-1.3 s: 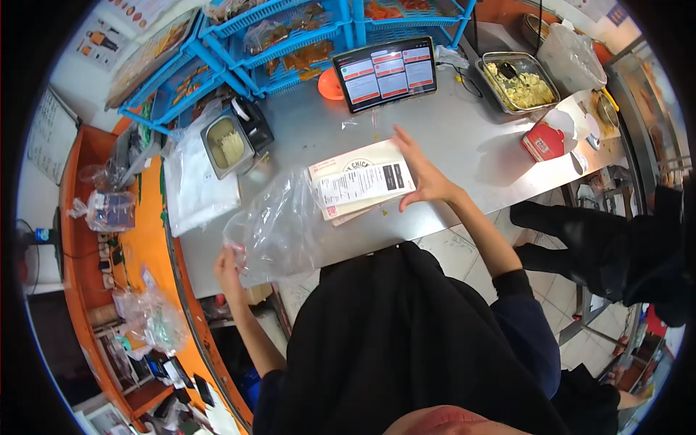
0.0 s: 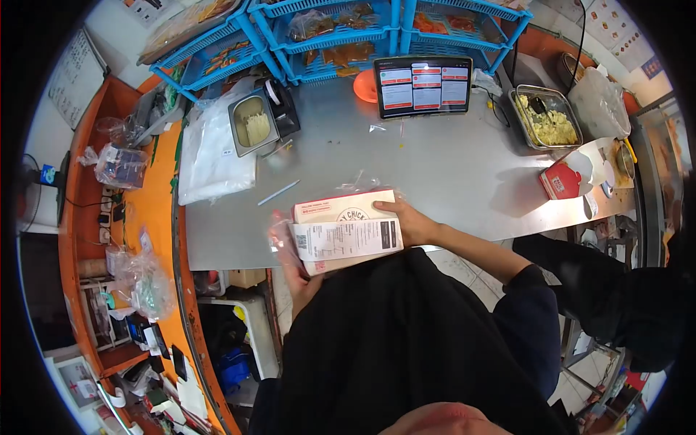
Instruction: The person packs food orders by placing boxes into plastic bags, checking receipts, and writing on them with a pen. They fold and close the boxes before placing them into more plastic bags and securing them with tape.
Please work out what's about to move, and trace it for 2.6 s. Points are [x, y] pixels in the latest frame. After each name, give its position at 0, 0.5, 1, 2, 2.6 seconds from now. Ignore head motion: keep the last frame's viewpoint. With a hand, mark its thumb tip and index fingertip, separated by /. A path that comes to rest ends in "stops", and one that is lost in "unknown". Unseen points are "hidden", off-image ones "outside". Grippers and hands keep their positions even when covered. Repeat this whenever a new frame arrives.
cream food box with receipt: [347, 232] [351, 236] [321, 207] [353, 194] [231, 212]
clear plastic bag: [299, 231] [296, 232] [285, 217] [349, 214] [224, 210]
left hand: [326, 259]/[273, 226] [308, 267]/[262, 228] [283, 231]/[236, 221] [318, 235]/[303, 218] [172, 228]/[166, 199]
right hand: [372, 224]/[363, 201] [391, 251]/[365, 207] [372, 232]/[357, 182] [389, 212]/[391, 196] [364, 188]/[355, 168]

